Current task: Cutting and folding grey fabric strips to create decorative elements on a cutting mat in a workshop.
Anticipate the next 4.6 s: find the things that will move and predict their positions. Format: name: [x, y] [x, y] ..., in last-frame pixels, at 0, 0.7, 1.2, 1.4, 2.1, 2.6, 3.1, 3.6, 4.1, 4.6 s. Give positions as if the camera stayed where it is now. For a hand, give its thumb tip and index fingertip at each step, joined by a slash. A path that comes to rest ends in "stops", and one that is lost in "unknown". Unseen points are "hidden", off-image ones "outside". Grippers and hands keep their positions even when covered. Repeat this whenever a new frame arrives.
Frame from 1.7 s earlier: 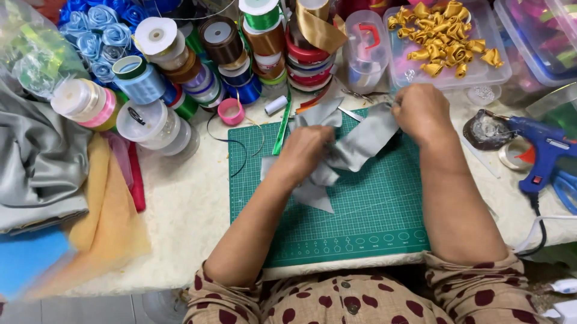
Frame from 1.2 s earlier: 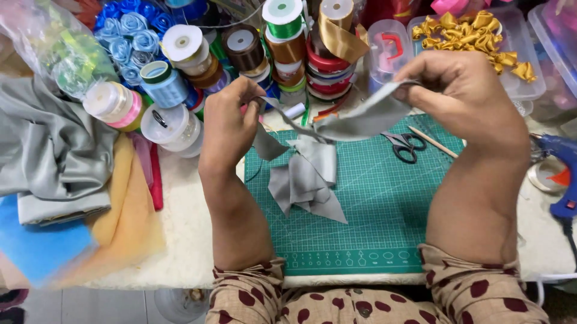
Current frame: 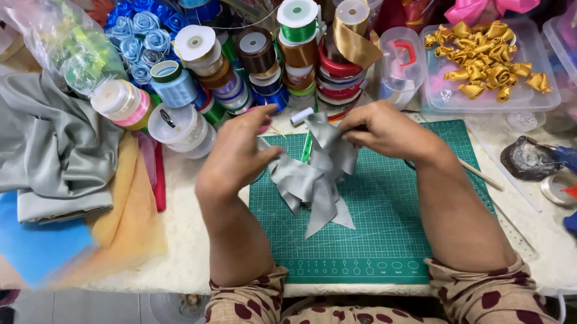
small grey satin piece: hidden hidden hidden hidden hidden hidden hidden hidden [337, 134] [326, 141]
wide grey satin strip: [311, 180] [414, 99] [460, 120] [466, 111] [373, 206] stops
long grey satin strip: [332, 144] [349, 137] [349, 137] [349, 137] [327, 145] [315, 150] [350, 122] [340, 121] [242, 119] [243, 136]
pointed grey satin strip: [284, 171] [213, 178] stops
grey satin strip: [304, 183] [304, 183] [304, 183] [324, 158] [283, 130] [288, 175] stops
left hand: [280, 153]/[278, 107] [260, 128]/[273, 121] [307, 155]/[310, 140] [334, 164]/[315, 150] [232, 105]/[240, 98] [264, 129]/[256, 111] [315, 143]/[309, 137] [315, 121]/[320, 112] [223, 119]/[222, 117] [332, 176]/[329, 109]
right hand: [346, 136]/[334, 137] [510, 53]/[516, 42] [527, 48]/[522, 34] [508, 61]/[507, 43] [344, 157]/[340, 155] [325, 143]/[322, 145] [377, 87]/[376, 79] [362, 88]/[361, 74] [331, 164]/[330, 162] [335, 133]/[329, 129]

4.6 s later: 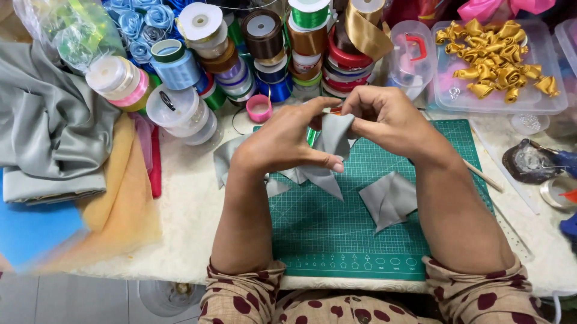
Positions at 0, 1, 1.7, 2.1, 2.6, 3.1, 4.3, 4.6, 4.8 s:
small grey satin piece: [335, 133] [290, 72] [204, 96] [253, 91] [326, 114] [350, 98] [366, 97] stops
wide grey satin strip: [389, 200] [389, 200] [327, 176] [339, 185] stops
long grey satin strip: [250, 119] [245, 166] stops
left hand: [341, 169]/[341, 99] [275, 74]/[287, 73] [182, 79]/[188, 68] [238, 86]/[248, 82] [322, 97]/[323, 104] [329, 92]/[337, 97] [341, 83]/[345, 89] [352, 103]/[342, 91] [356, 104]/[346, 92]
right hand: [344, 126]/[339, 121] [378, 161]/[372, 134] [338, 135]/[339, 119] [324, 135]/[320, 117] [343, 121]/[341, 69] [374, 82]/[374, 70] [392, 72]/[393, 64] [377, 87]/[388, 63] [374, 81]/[380, 63]

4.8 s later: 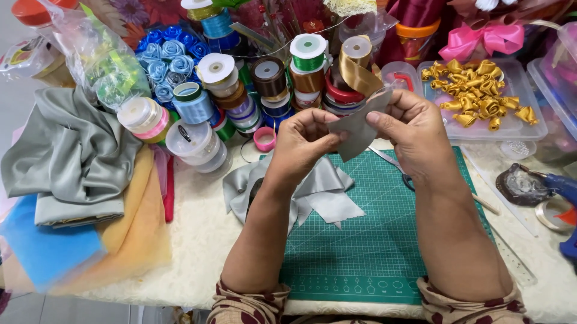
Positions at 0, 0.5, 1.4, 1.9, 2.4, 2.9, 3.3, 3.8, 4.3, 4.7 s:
small grey satin piece: [358, 128] [347, 133] [364, 124] [346, 127] [365, 110] [366, 111] [361, 137] stops
left hand: [350, 134]/[341, 124] [343, 128]/[338, 121] [343, 119]/[355, 110] [341, 125]/[353, 115] [351, 119]/[358, 104] [353, 127]/[357, 107] [355, 138]/[360, 104] [343, 139]/[335, 95] [339, 137]/[335, 95] [347, 134]/[327, 89]
right hand: [366, 114]/[370, 100] [357, 125]/[363, 116] [356, 117]/[367, 116] [359, 128]/[364, 95] [370, 109]/[377, 96] [369, 111]/[376, 96] [369, 125]/[364, 117] [378, 131]/[367, 128] [389, 128]/[366, 132] [382, 126]/[365, 136]

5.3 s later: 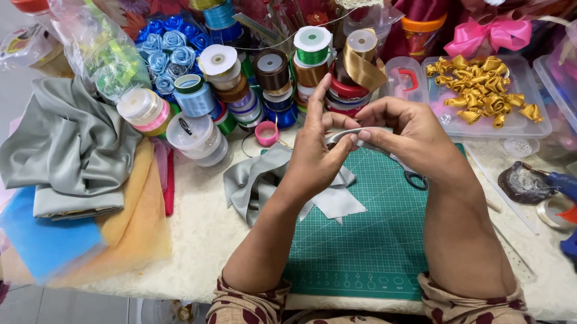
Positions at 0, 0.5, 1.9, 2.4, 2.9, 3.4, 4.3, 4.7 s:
small grey satin piece: [355, 136] [363, 127] [380, 137] [372, 127] [371, 122] [369, 121] [377, 135] [380, 136]
left hand: [358, 136]/[327, 75] [351, 129]/[309, 71] [363, 119]/[378, 99] [352, 117]/[335, 77] [365, 129]/[312, 73] [362, 126]/[307, 73] [365, 122]/[375, 108] [367, 122]/[376, 107]
right hand: [359, 133]/[355, 121] [369, 129]/[367, 110] [366, 125]/[366, 122] [371, 120]/[372, 118] [371, 121]/[372, 119] [368, 122]/[368, 119] [361, 117]/[360, 119] [364, 118]/[363, 121]

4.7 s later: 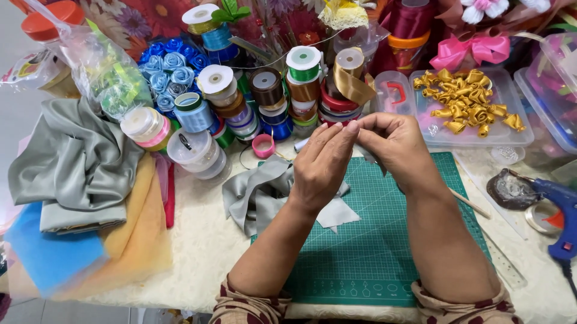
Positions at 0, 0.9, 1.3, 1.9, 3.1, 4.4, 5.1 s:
small grey satin piece: [366, 149] [359, 142] [357, 146] [364, 143] [368, 143] [368, 133] [372, 134]
left hand: [352, 137]/[359, 124] [349, 141]/[308, 89] [343, 129]/[336, 108] [351, 135]/[328, 97] [357, 139]/[355, 134] stops

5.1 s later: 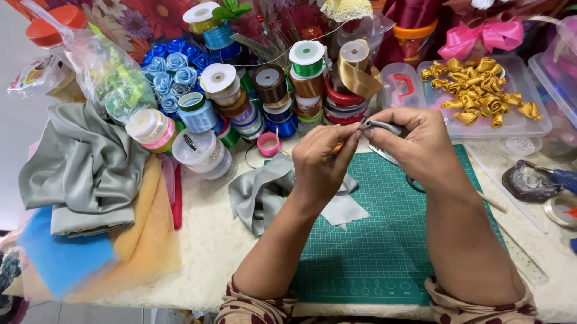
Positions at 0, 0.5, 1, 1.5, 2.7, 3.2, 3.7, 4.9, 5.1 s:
small grey satin piece: [379, 128] [364, 126] [373, 125] [378, 128] [365, 124] [365, 125] [375, 121] stops
left hand: [361, 131]/[361, 125] [345, 126]/[345, 126] [358, 124]/[360, 119] [360, 130]/[362, 120] [349, 127]/[349, 121] [353, 130]/[352, 125] [364, 133]/[360, 122] [359, 131]/[360, 127] [364, 134]/[360, 124]
right hand: [367, 132]/[363, 126] [352, 129]/[348, 126] [361, 122]/[356, 123] [369, 130]/[359, 128] [354, 130]/[354, 123] [356, 131]/[356, 125] [365, 124]/[363, 120] [361, 124]/[362, 121] [366, 126]/[365, 123]

